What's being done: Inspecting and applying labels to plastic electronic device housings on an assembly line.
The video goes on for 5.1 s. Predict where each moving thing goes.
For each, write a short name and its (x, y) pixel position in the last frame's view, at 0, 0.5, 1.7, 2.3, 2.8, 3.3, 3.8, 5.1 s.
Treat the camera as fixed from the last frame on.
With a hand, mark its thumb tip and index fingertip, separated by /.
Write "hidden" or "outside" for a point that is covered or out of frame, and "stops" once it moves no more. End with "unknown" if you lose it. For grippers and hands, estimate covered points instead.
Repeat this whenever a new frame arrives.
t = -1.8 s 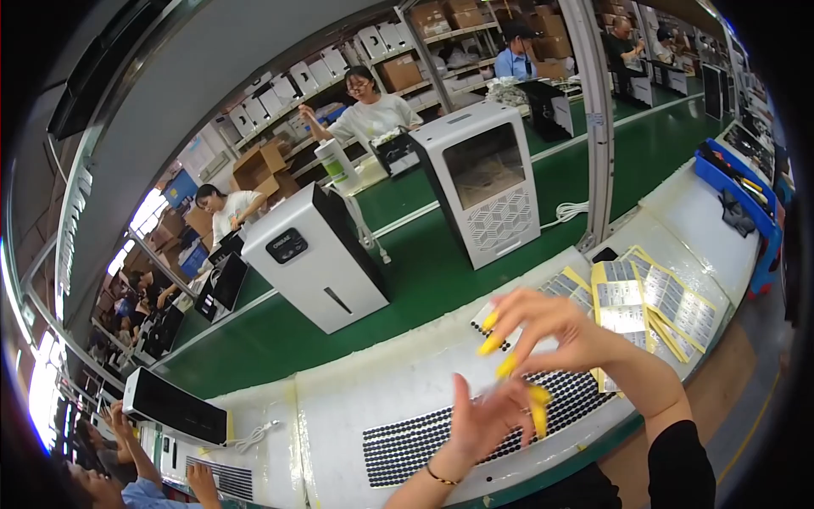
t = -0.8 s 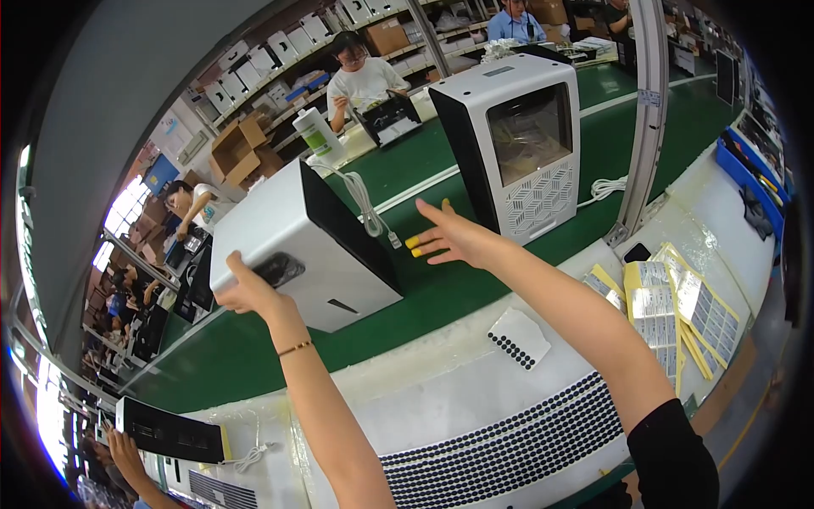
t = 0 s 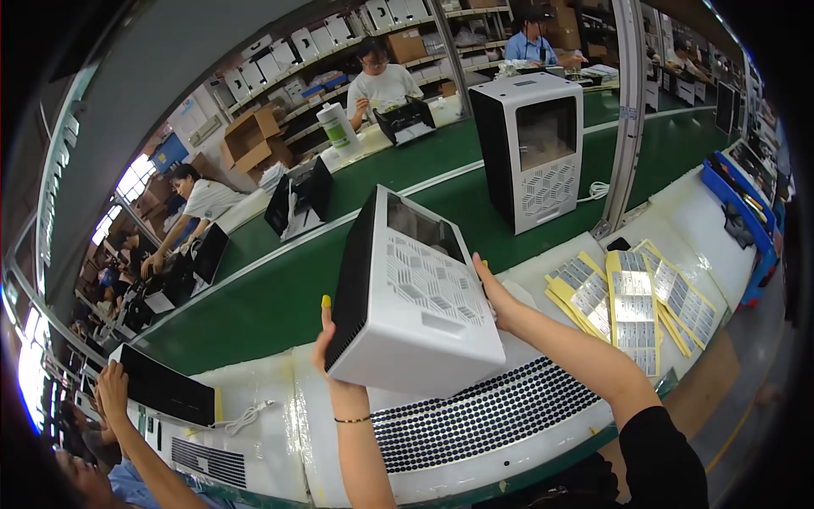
white and black device housing: (410, 295) (388, 293) (454, 379) (481, 407) (472, 411) (448, 396) (451, 430) (453, 320)
silver product label: hidden hidden hidden (510, 485) (501, 479) (500, 482) (496, 458) (424, 253)
left hand: (329, 331)/(330, 300) (383, 381)/(294, 338) outside/(274, 454) outside/(295, 468) outside/(249, 424) outside/(339, 505) outside/(363, 500) (355, 388)/(310, 311)
right hand: (476, 256)/(448, 276) (464, 211)/(456, 198) (553, 172)/(537, 124) (511, 480)/(464, 452) (502, 475)/(446, 445) (503, 472)/(459, 461) (482, 426)/(442, 380) (503, 320)/(505, 320)

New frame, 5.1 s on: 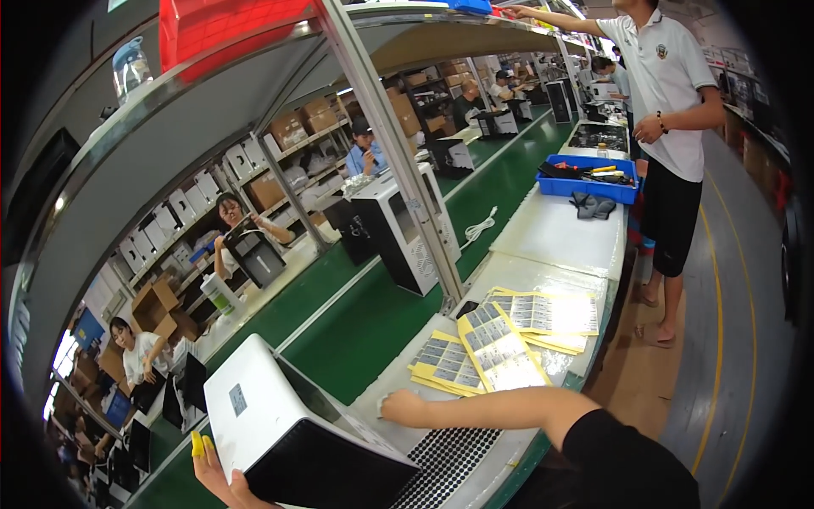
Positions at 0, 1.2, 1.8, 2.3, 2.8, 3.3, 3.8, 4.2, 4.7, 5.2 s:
small white backing sheet with black pads: (388, 406) (419, 420) (418, 421) (424, 415) stops
left hand: (230, 476)/(202, 443) (436, 434)/(428, 417) (434, 432)/(428, 413) (407, 490)/(405, 481) (201, 478)/(179, 477) (219, 459)/(202, 454) (244, 460)/(223, 449) (245, 462)/(231, 447) (248, 477)/(243, 478) (256, 481)/(253, 484)
right hand: (396, 415)/(398, 414) (443, 417)/(439, 415) (389, 377)/(386, 367) (289, 420)/(286, 406) (296, 431)/(293, 424) (291, 431)/(300, 427) (315, 410)/(316, 399) (315, 413)/(315, 402) (314, 415)/(316, 401) (287, 370)/(284, 356)

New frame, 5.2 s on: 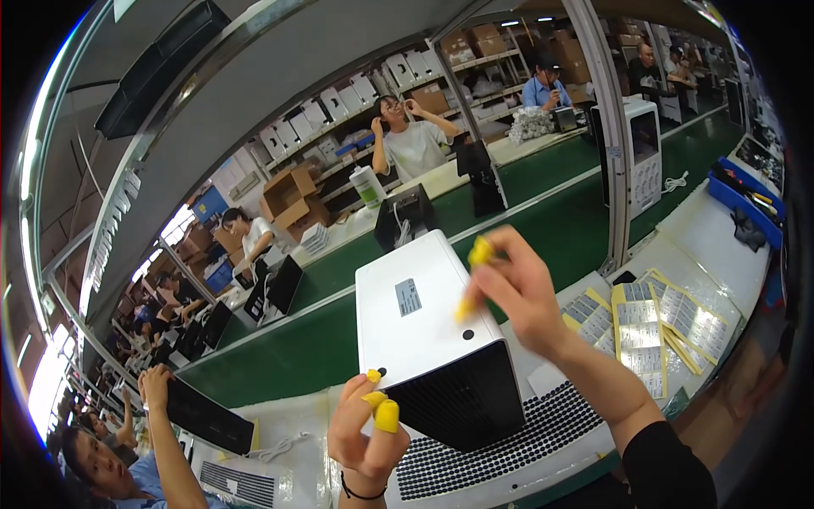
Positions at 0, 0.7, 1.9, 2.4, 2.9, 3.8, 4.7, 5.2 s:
white and black device housing: (432, 341) (432, 341) (432, 341) (438, 338) (423, 340) (419, 246) (512, 234) (512, 234)
silver product label: (407, 296) (407, 296) (407, 296) (413, 292) (397, 301) (392, 205) (467, 172) (467, 172)
round black rubber pad: (382, 372) (382, 372) (382, 372) (384, 368) (363, 379) hidden hidden hidden
round black rubber pad: (468, 335) (468, 335) (468, 335) (471, 332) (448, 344) hidden hidden hidden
left hand: (380, 395)/(379, 400) (348, 380)/(316, 372) (365, 268)/(350, 251) (354, 297)/(363, 279) (291, 475)/(288, 466) (392, 299)/(384, 290) (558, 394)/(550, 369) unknown
right hand: (472, 278)/(473, 262) (427, 240)/(432, 233) (420, 241)/(414, 234) (424, 240)/(422, 229) (453, 391)/(477, 294) (412, 249)/(422, 201) (656, 400)/(647, 390) unknown

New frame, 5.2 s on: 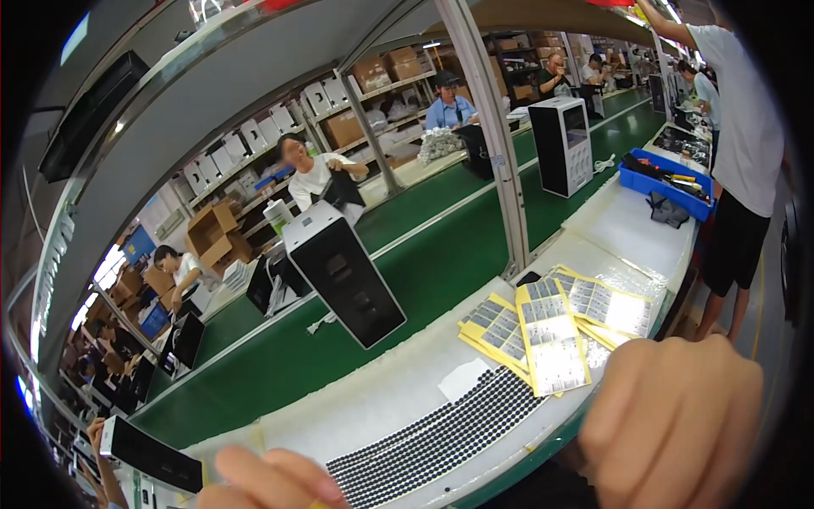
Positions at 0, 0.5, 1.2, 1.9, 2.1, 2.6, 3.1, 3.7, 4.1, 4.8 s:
yellow sheet of silver labels: (604, 303) (604, 303) (604, 303) (604, 303) (605, 300) (596, 269) (515, 216) (406, 297) (389, 289) (396, 320)

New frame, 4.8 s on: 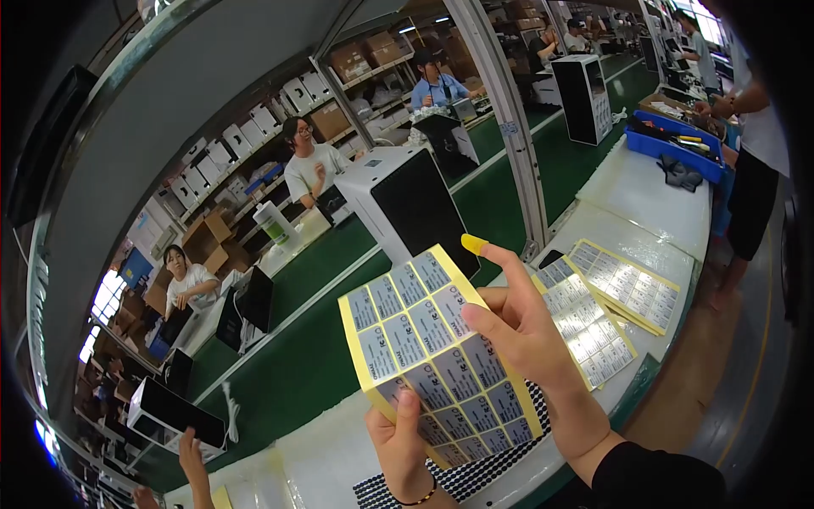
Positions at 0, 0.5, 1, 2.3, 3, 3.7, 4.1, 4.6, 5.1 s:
yellow sheet of silver labels: (439, 356) (408, 351) (404, 349) (386, 360) (409, 370) (423, 353) (430, 356) (425, 352) (422, 352)
left hand: (407, 395)/(419, 387) (377, 397)/(384, 377) (415, 380)/(410, 371) (415, 396)/(408, 378) (429, 401)/(419, 381) (425, 398)/(414, 374) (411, 404)/(391, 377) stops
right hand: (468, 316)/(474, 251) (462, 344)/(458, 267) (448, 343)/(462, 302) (414, 407)/(409, 381) (422, 393)/(433, 369) (434, 351)/(441, 363) (439, 349)/(433, 355) (458, 332)/(451, 359) (452, 328)/(446, 356)

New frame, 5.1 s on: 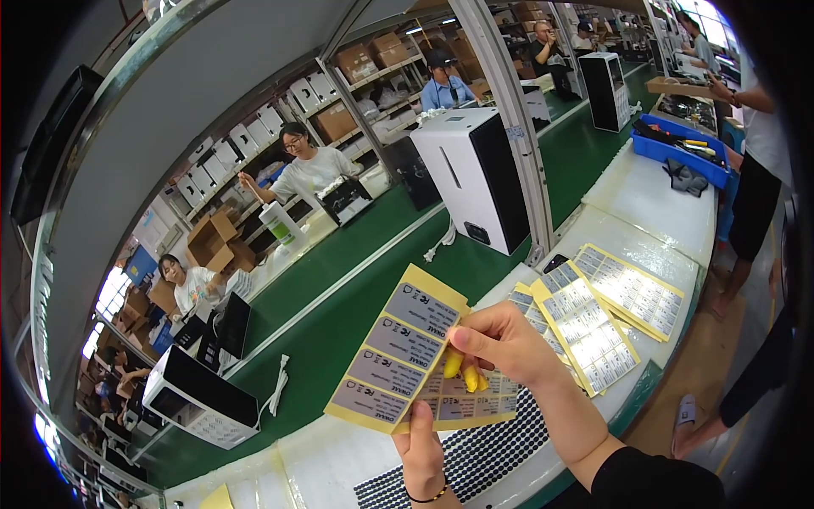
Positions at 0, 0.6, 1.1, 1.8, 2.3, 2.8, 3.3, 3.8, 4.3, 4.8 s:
yellow sheet of silver labels: (422, 356) (421, 357) (444, 374) (417, 351) (435, 355) (442, 410) (467, 413) (461, 405) (476, 400) (438, 377)
left hand: (414, 407)/(393, 375) (422, 412)/(416, 386) (404, 391)/(350, 363) (412, 385)/(389, 362) (417, 391)/(402, 366) (396, 391)/(377, 365) (433, 393)/(424, 368) (398, 398)/(412, 364) (431, 394)/(427, 373) (381, 402)/(386, 372)
right hand: (453, 333)/(447, 361) (475, 322)/(474, 285) (459, 331)/(456, 327) (414, 397)/(435, 384) (425, 388)/(431, 381) (432, 384)/(439, 369) (427, 392)/(431, 362) (426, 396)/(429, 367) (430, 395)/(434, 356) (418, 409)/(421, 377)

